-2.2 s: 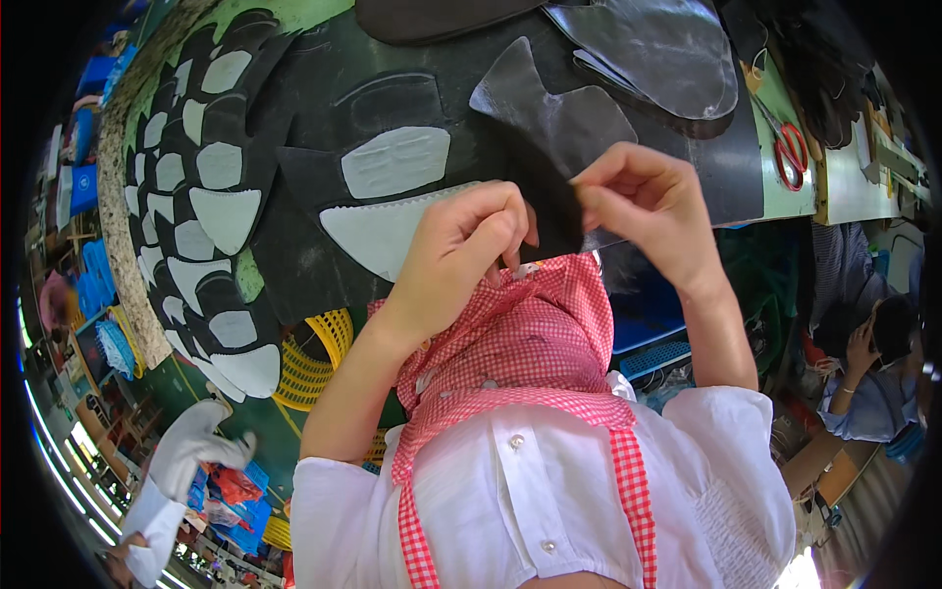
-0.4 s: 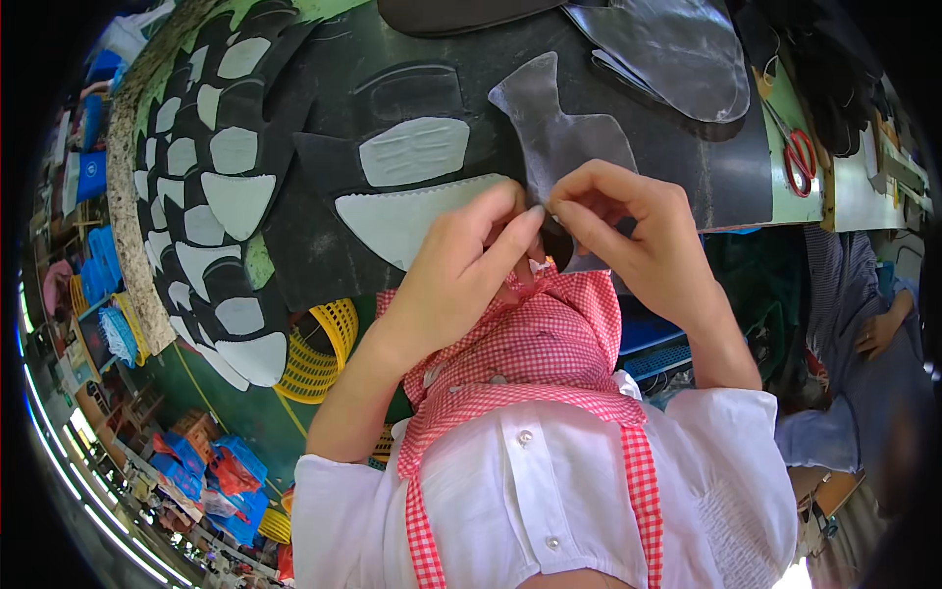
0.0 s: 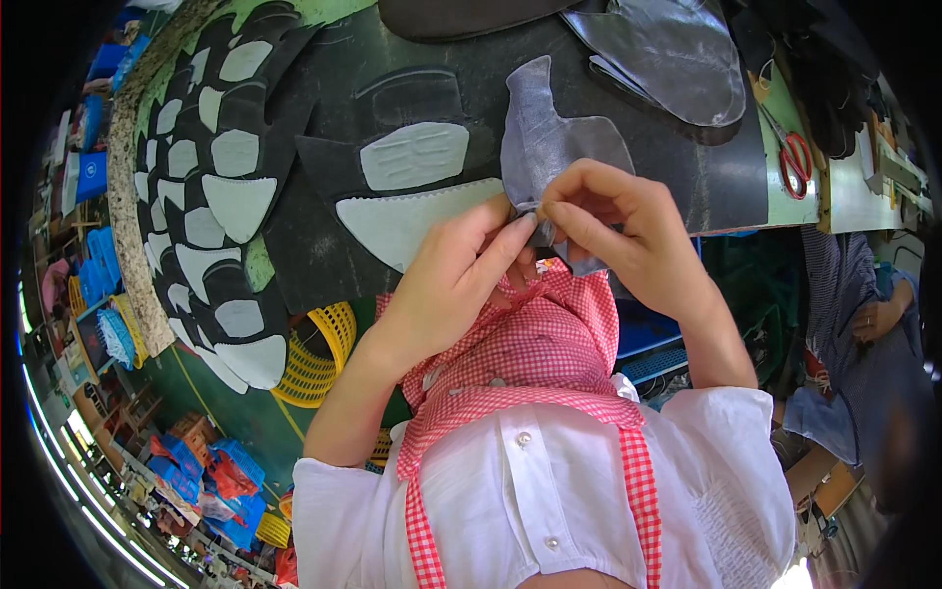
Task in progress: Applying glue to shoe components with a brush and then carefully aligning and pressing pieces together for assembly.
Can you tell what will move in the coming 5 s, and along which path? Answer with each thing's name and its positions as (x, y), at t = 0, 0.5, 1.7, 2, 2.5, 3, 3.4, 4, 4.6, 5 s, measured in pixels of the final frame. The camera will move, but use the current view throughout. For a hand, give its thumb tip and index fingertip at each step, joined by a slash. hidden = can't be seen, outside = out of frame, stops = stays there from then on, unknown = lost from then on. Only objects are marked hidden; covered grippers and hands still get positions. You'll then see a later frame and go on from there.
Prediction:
dark fabric shoe lining: (559, 169) (560, 194) (566, 187) (417, 186) (517, 237) (402, 243) (386, 190) (422, 175) (423, 172) (402, 169)
clear plastic backing film: (556, 147) (583, 148) (598, 159) (734, 204) hidden hidden hidden hidden hidden hidden
black shoe upper with white pads: (415, 169) (415, 169) (415, 169) (415, 169) (415, 169) (415, 169) (415, 169) (383, 90) (406, 79) (382, 79)
left hand: (528, 216)/(529, 242) (502, 214)/(500, 194) (475, 66)/(515, 89) (326, 88)/(363, 118) (418, 305)/(443, 297) (353, 226)/(355, 231) (333, 176)/(326, 182) (520, 259)/(447, 136) (459, 209)/(395, 121) (486, 324)/(521, 318)
right hand: (553, 216)/(554, 207) (597, 111)/(635, 131) (642, 80)/(629, 114) (787, 207)/(769, 197) (592, 134)/(518, 161) (498, 193)/(506, 179) (446, 122)/(480, 109) (507, 126)/(501, 96) (502, 225)/(496, 137) (508, 130)/(508, 94)

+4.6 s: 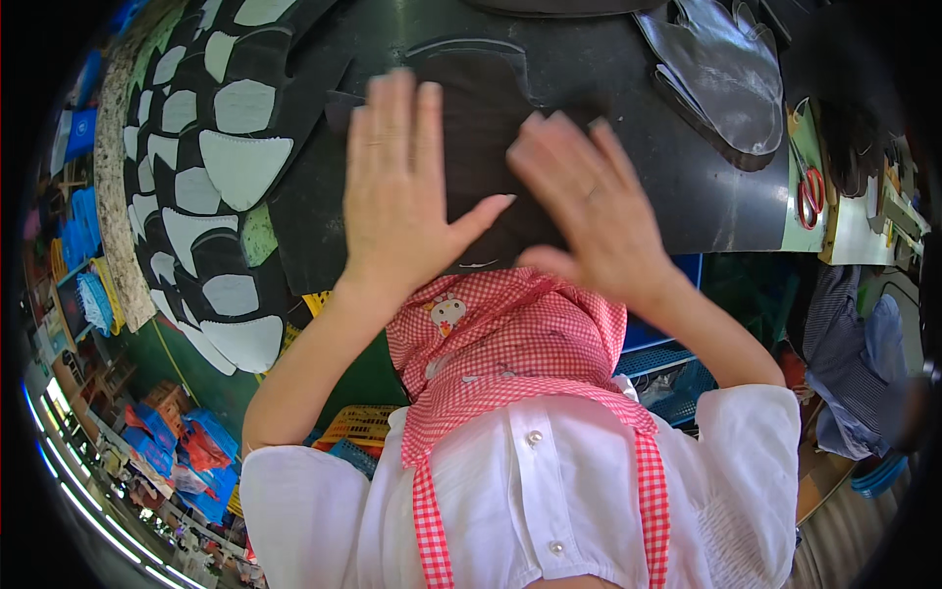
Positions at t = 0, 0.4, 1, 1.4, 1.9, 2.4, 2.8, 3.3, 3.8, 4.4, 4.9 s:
dark fabric shoe lining: (478, 155) (453, 143) outside stops
black shoe upper with white pads: (471, 49) (442, 44) hidden hidden hidden hidden hidden hidden hidden hidden hidden
dark fabric shoe lining: (717, 77) (717, 77) (705, 59) (707, 57) (615, 153) (618, 146) (614, 147) (613, 150) (606, 157) (589, 161) (573, 146)
clear plastic backing film: hidden hidden (705, 59) (711, 44) (614, 119) (621, 139) (624, 142) (623, 144) (609, 150) (600, 158) (593, 153)
black shoe upper with white pads: (247, 121) (247, 121) (238, 123) (494, 162) (513, 167) stops
left hand: (490, 195)/(438, 93) (505, 317)/(542, 314) (214, 201)/(222, 133) (499, 262)/(555, 207) (613, 188)/(603, 204) (599, 212)/(587, 239) (598, 243)/(587, 232) (592, 248)/(587, 231) (588, 255)/(575, 242) (512, 212)/(509, 226) (473, 213)/(485, 201)
right hand: (537, 218)/(547, 127) (556, 121)/(562, 85) (751, 141)/(748, 120) (726, 113)/(722, 98) (633, 190)/(633, 164) (632, 231)/(625, 201) (628, 236)/(621, 212) (626, 238)/(624, 222) (623, 244)/(613, 226) (576, 248)/(568, 237) (529, 206)/(541, 194)

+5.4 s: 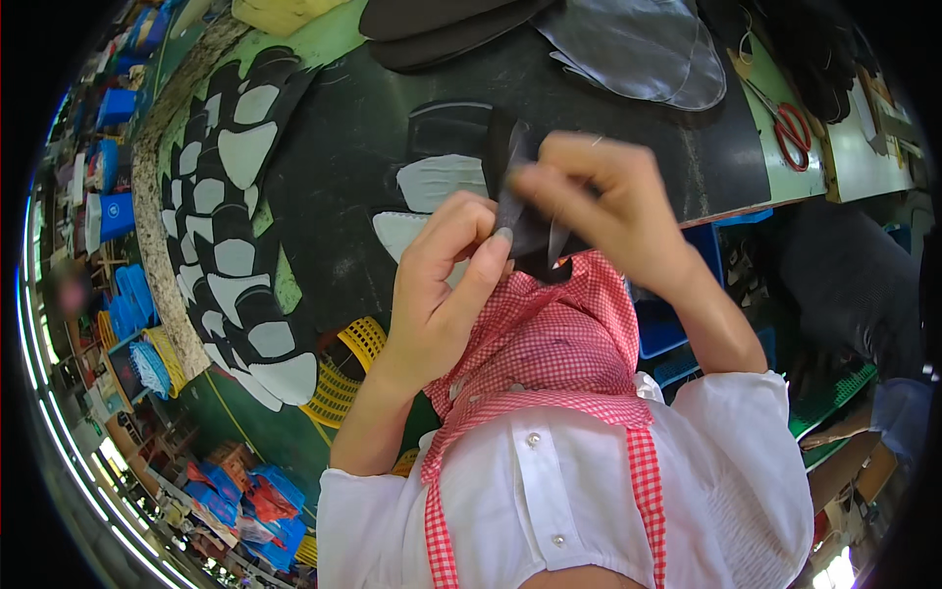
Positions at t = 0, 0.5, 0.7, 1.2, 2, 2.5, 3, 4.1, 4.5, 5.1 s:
dark fabric shoe lining: (527, 191) (527, 179) (485, 199) (431, 167) (493, 206) (455, 235) (541, 238) (481, 300) (460, 207) (496, 197)
clear plastic backing film: (520, 169) (556, 128) (491, 146) (444, 128) (456, 107) (711, 262) hidden hidden hidden hidden
black shoe upper with white pads: (442, 191) (442, 191) (442, 191) (442, 191) (442, 191) (442, 191) (442, 191) (442, 191) (442, 191) (448, 113)
left hand: (500, 246)/(497, 256) (492, 189)/(505, 207) (456, 177)/(486, 165) (338, 142)/(386, 126) (454, 140)/(482, 154) (334, 153)/(374, 149) (404, 311)/(464, 289) (416, 284)/(418, 271) (377, 184)/(372, 191) (539, 257)/(489, 156)
right hand: (536, 160)/(563, 176) (565, 121)/(569, 107) (574, 212)/(540, 194) (566, 239)/(554, 173) (480, 115)/(503, 129) (734, 244)/(722, 242) (645, 133)/(530, 183) (536, 279)/(531, 255) (502, 158)/(526, 144) (550, 166)/(553, 138)

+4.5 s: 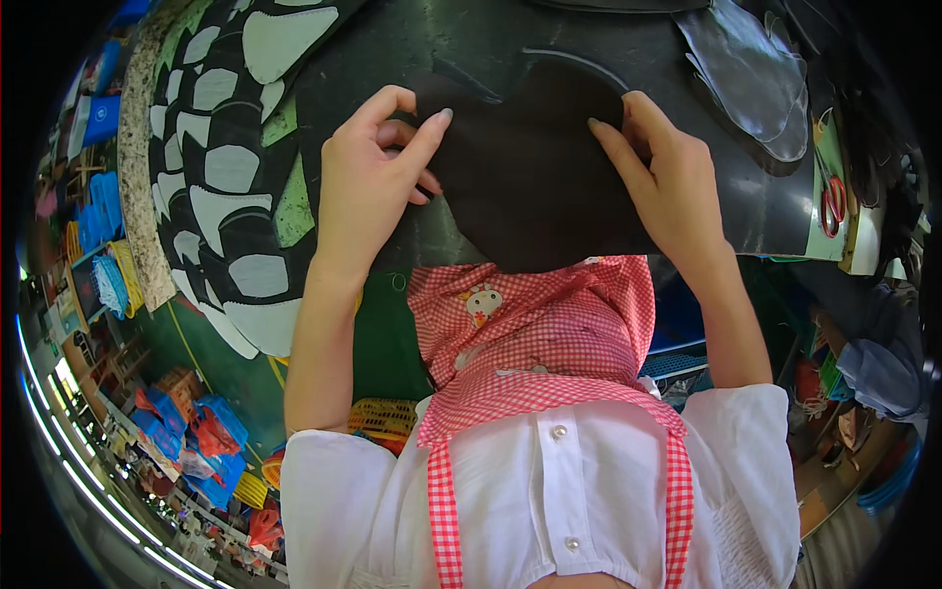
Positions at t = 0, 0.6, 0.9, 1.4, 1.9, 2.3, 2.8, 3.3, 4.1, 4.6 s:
dark fabric shoe lining: (533, 169) (575, 170) (554, 166) (547, 144) outside outside stops
dark fabric shoe lining: (743, 77) (743, 77) (743, 77) (743, 77) (745, 59) (746, 61) (740, 59) (654, 138) stops
clear plastic backing film: hidden hidden hidden hidden (745, 59) (746, 60) (740, 59) (652, 126) stops
black shoe upper with white pads: (294, 18) (294, 18) (294, 18) (294, 18) (294, 18) outside (518, 89) (529, 144) stops
left hand: (445, 115)/(430, 121) (603, 247)/(591, 127) (555, 319)/(611, 283) (535, 273)/(559, 178) (574, 15)/outside (256, 47)/outside (507, 186)/(568, 133) (636, 202)/(618, 226) (643, 237)/(628, 244) (642, 225)/(625, 238)
right hand: (599, 133)/(624, 128) (640, 158)/(648, 130) (663, 164)/(682, 130) (545, 189)/(554, 89) (752, 131)/(755, 118) (736, 125)/(737, 111) (733, 122)/(730, 104) (661, 209)/(647, 189) (674, 225)/(665, 214) (670, 224)/(663, 219)

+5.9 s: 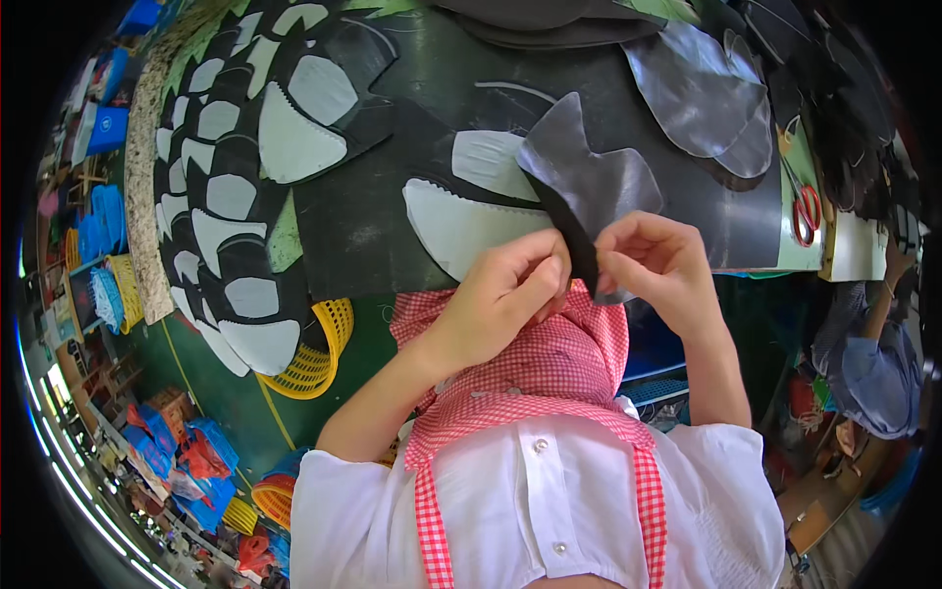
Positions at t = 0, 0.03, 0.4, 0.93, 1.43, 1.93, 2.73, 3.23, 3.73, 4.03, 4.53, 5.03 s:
dark fabric shoe lining: (523, 9) (523, 9) outside outside outside hidden hidden (561, 20) hidden hidden hidden hidden
dark fabric shoe lining: (592, 191) (589, 194) (592, 198) (588, 192) (588, 210) (599, 221) (603, 222) (609, 220) (615, 221) (713, 190) (625, 169) (570, 203)
clear plastic backing film: (592, 177) (589, 180) (592, 189) (589, 185) (592, 174) (556, 136) (557, 130) (563, 127) (571, 131) (597, 136) (648, 150) (567, 186)
stack of lined black shoe uppers: (545, 32) (545, 32) (545, 32) (545, 32) (545, 32) (545, 32) (545, 32) (558, 17) outside outside (528, 16) (528, 16)
left hand: (560, 261)/(554, 290) (561, 265)/(554, 292) (566, 277)/(548, 283) (563, 282)/(545, 292) (546, 25)/outside outside outside (479, 22)/outside outside (477, 8)/outside (571, 242)/(540, 193) (556, 253)/(545, 271)
right hand: (607, 258)/(605, 253) (602, 261)/(599, 256) (591, 283)/(587, 272) (588, 278)/(586, 271) (629, 264)/(626, 259) (649, 249)/(647, 245) (657, 256)/(655, 253) (658, 251)/(656, 248) (668, 261)/(668, 258) (808, 207)/(795, 193) (629, 210)/(631, 201) (593, 239)/(593, 237)

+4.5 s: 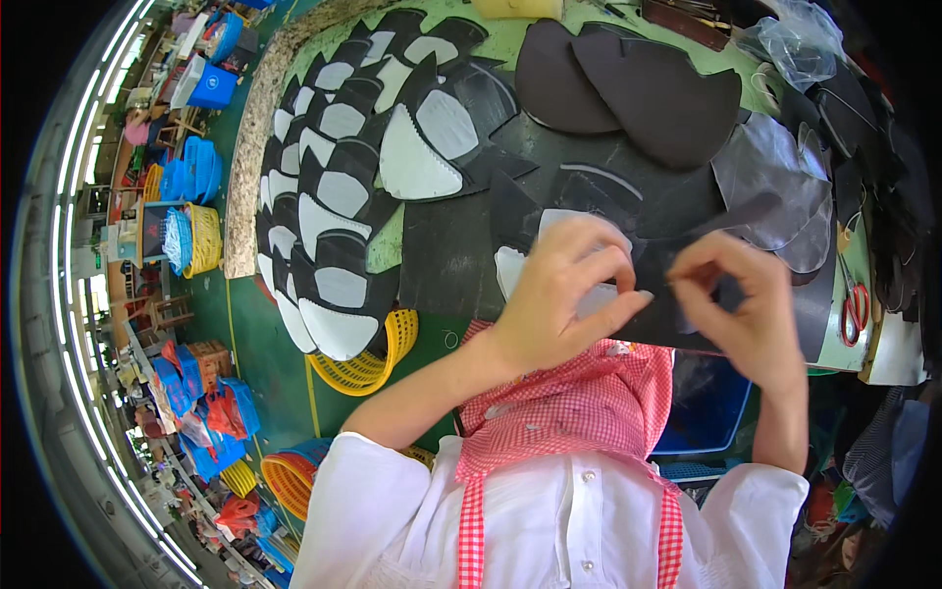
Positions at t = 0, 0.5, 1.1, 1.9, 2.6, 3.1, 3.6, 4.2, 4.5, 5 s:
dark fabric shoe lining: (692, 250) (642, 272) (647, 304) (617, 267) (647, 293) (636, 277) (604, 306) (557, 335) (567, 266) (582, 265)
clear plastic backing film: (714, 236) (641, 257) (659, 291) (656, 232) (654, 211) (778, 302) hidden hidden hidden hidden
left hand: (636, 307)/(618, 259) (622, 313)/(609, 328) (645, 307)/(617, 307) (579, 265)/(585, 298) (623, 283)/(618, 289) (532, 183)/(569, 189) (618, 415)/(628, 362) (516, 300)/(515, 278) (504, 224)/(500, 220) (549, 241)/(549, 214)
right hand: (690, 287)/(692, 279) (655, 308)/(656, 306) (674, 268)/(679, 266) (680, 246)/(685, 210) (643, 228)/(650, 226) (833, 297)/(818, 279) (723, 276)/(636, 298) (630, 337)/(637, 340) (629, 243)/(649, 240) (633, 233)/(649, 227)

